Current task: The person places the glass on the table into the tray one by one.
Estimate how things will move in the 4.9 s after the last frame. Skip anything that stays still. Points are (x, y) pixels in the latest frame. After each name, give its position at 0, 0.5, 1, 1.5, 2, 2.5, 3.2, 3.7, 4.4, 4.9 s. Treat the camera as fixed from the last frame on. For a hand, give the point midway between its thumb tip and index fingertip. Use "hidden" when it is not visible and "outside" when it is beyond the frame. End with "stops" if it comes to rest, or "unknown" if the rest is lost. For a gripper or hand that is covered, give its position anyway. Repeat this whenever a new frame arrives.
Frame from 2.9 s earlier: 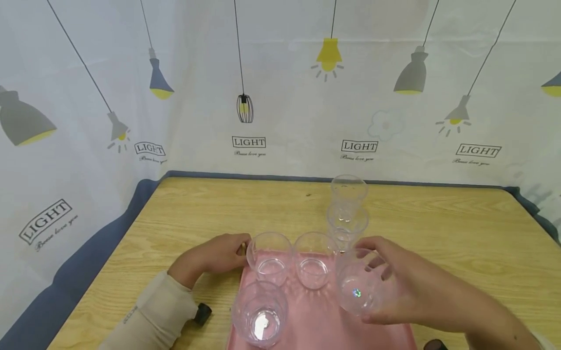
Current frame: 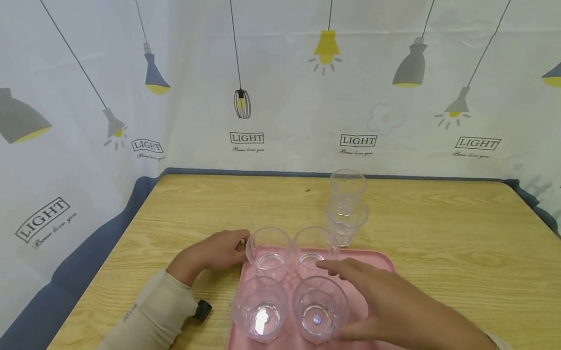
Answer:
right hand: (320, 292) (320, 277) (323, 271) (325, 265) (328, 251) (336, 233) (352, 202) (348, 198) (343, 203) (341, 206)

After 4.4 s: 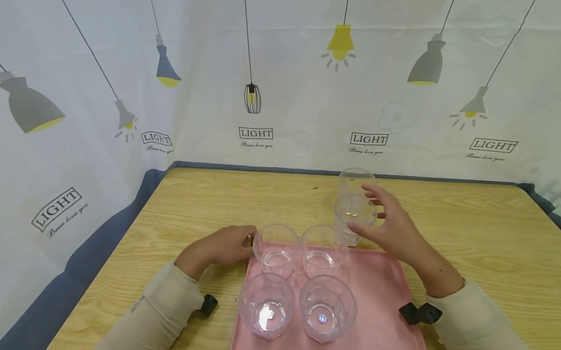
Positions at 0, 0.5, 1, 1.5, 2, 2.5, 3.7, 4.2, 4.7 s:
clear glass: (354, 220) (354, 219) (354, 219) (353, 219) (354, 220) (356, 218) (370, 245) (371, 253) (372, 256)
right hand: (352, 203) (350, 206) (350, 207) (350, 208) (349, 207) (352, 206) (364, 231) (364, 240) (362, 242)

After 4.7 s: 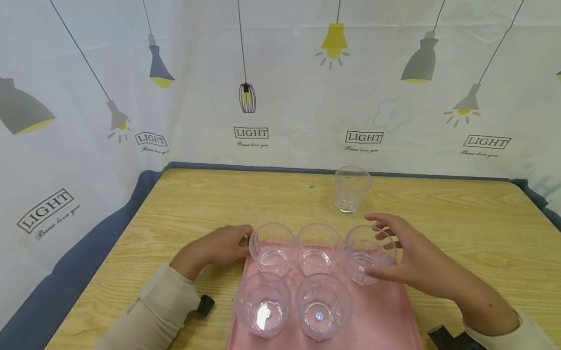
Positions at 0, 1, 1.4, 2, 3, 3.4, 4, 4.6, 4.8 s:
right hand: (359, 239) (365, 229) (367, 209) (368, 191) (360, 183) (358, 182) (352, 179) stops

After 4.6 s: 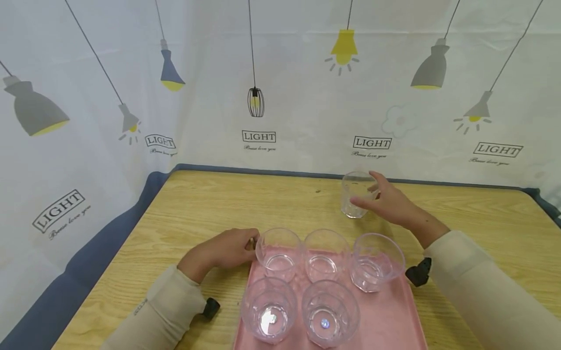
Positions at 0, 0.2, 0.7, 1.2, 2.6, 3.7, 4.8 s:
clear glass: (359, 194) (358, 195) (360, 196) (363, 198) (391, 206) (413, 210) (414, 260)
right hand: (357, 183) (356, 183) (357, 187) (360, 190) (390, 197) (408, 204) (410, 256)

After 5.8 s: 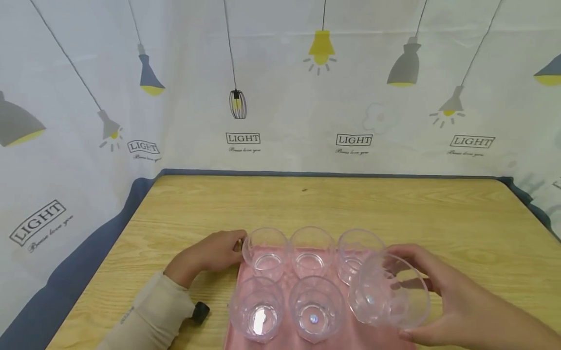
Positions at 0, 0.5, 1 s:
clear glass: (387, 294) (382, 314) (378, 319)
right hand: (384, 285) (378, 304) (371, 311)

